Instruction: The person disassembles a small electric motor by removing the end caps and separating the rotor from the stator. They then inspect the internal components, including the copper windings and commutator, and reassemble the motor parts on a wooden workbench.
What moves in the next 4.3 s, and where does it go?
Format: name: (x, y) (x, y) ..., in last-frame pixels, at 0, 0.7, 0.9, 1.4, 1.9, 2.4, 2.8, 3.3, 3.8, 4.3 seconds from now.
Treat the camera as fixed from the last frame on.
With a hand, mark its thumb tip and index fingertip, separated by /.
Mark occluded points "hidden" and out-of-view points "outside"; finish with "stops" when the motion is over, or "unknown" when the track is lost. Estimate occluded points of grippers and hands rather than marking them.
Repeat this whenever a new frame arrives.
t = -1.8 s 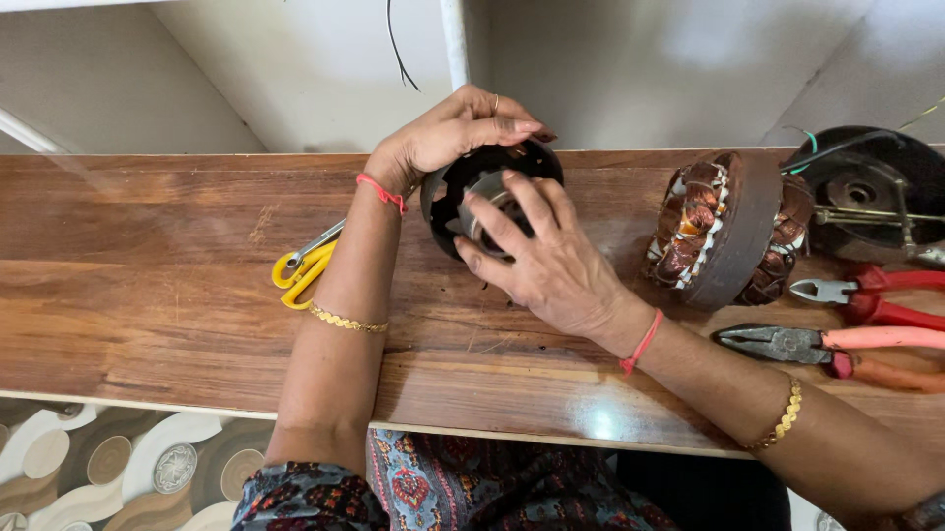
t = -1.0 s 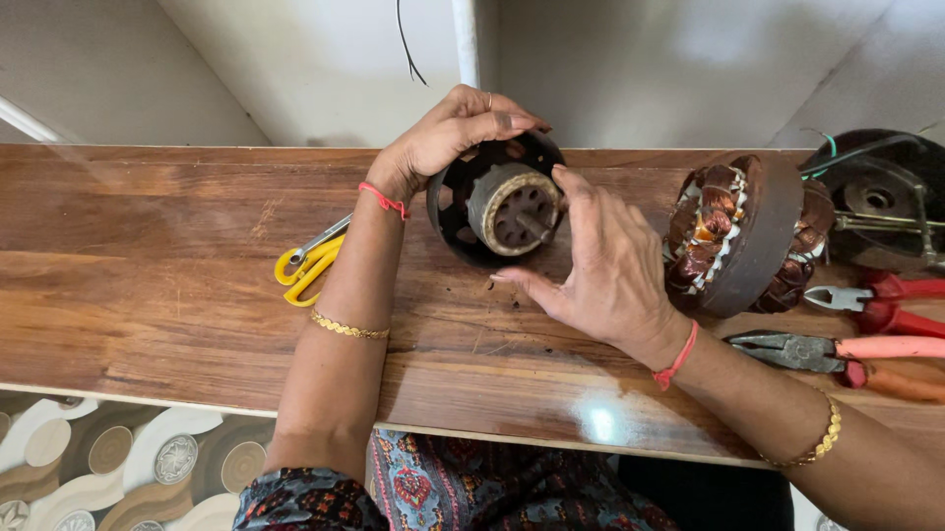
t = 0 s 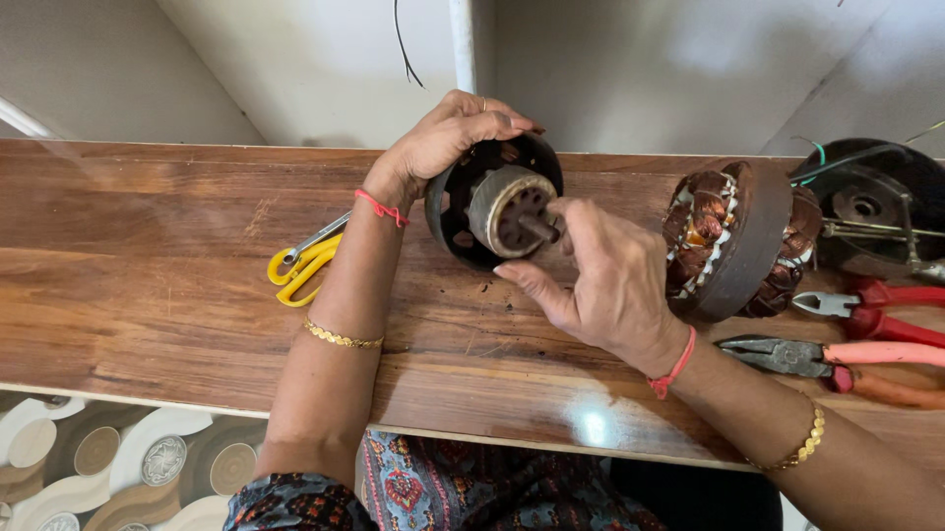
black motor end cap: (493, 199) (489, 201) (488, 200) (493, 202) (492, 200) (492, 198) (494, 195) (520, 215) stops
cylindrical rotor with shaft: (515, 211) (509, 215) (507, 212) (515, 217) (514, 213) (514, 210) (515, 210) (533, 228) (527, 220) (527, 222)
left hand: (509, 131)/(528, 134) (512, 130)/(530, 134) (511, 131)/(530, 134) (515, 136)/(534, 136) (507, 128)/(527, 133) (508, 129)/(524, 132) (500, 142)/(530, 119) (503, 171)/(548, 117) (516, 151)/(548, 144) (516, 150)/(547, 150)
right hand: (505, 273)/(555, 219) (501, 275)/(492, 200) (513, 265)/(470, 230) (514, 262)/(553, 210) (538, 237)/(563, 238) (514, 258)/(574, 252) (525, 239)/(561, 242) (568, 254)/(597, 256) (672, 219)/(635, 202) (598, 220)/(612, 174)

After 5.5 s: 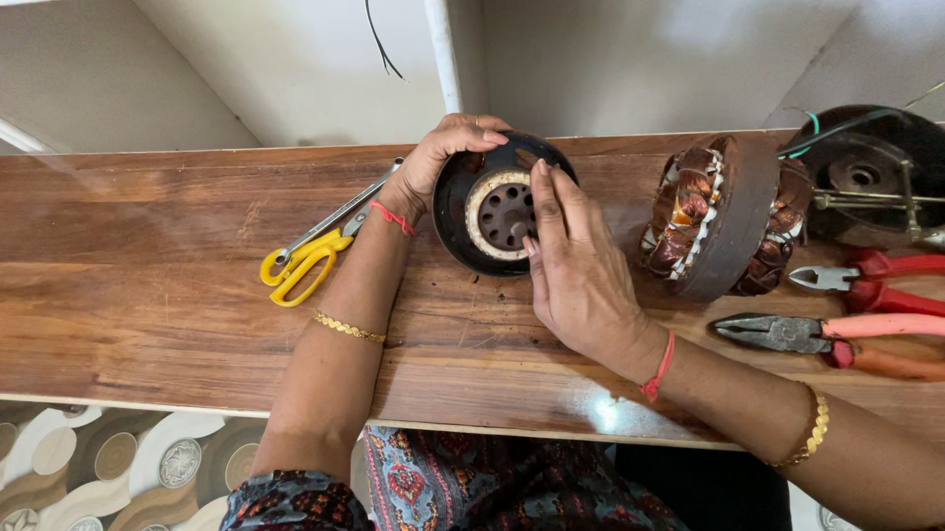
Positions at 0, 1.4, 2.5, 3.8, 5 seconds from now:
black motor end cap: (505, 202) (507, 199) (512, 196) (507, 200) (487, 194)
left hand: (494, 139)/(522, 145) (492, 140)/(522, 146) (532, 280)/(511, 143) (514, 127)/(481, 164) (487, 120)/(484, 119)
right hand: (528, 243)/(547, 164) (516, 288)/(554, 198) (534, 266)/(564, 176) (513, 271)/(574, 172) (540, 283)/(535, 257)

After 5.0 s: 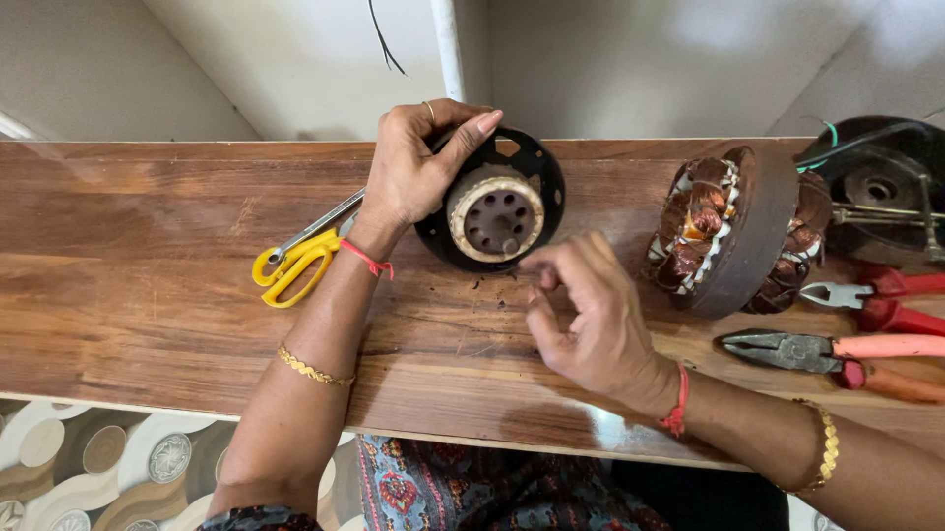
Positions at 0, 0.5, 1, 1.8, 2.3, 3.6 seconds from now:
cylindrical rotor with shaft: (495, 215) (494, 214) (495, 215) (498, 217) (495, 214) (513, 229)
left hand: (490, 120)/(487, 119) (498, 112)/(494, 112) (497, 117)/(493, 114) (498, 119)/(494, 116) (493, 117)/(487, 115) (516, 137)/(504, 122)
right hand: (542, 292)/(538, 265) (540, 284)/(539, 206) (543, 282)/(550, 184) (535, 277)/(552, 177) (534, 285)/(531, 251) (543, 284)/(564, 207)

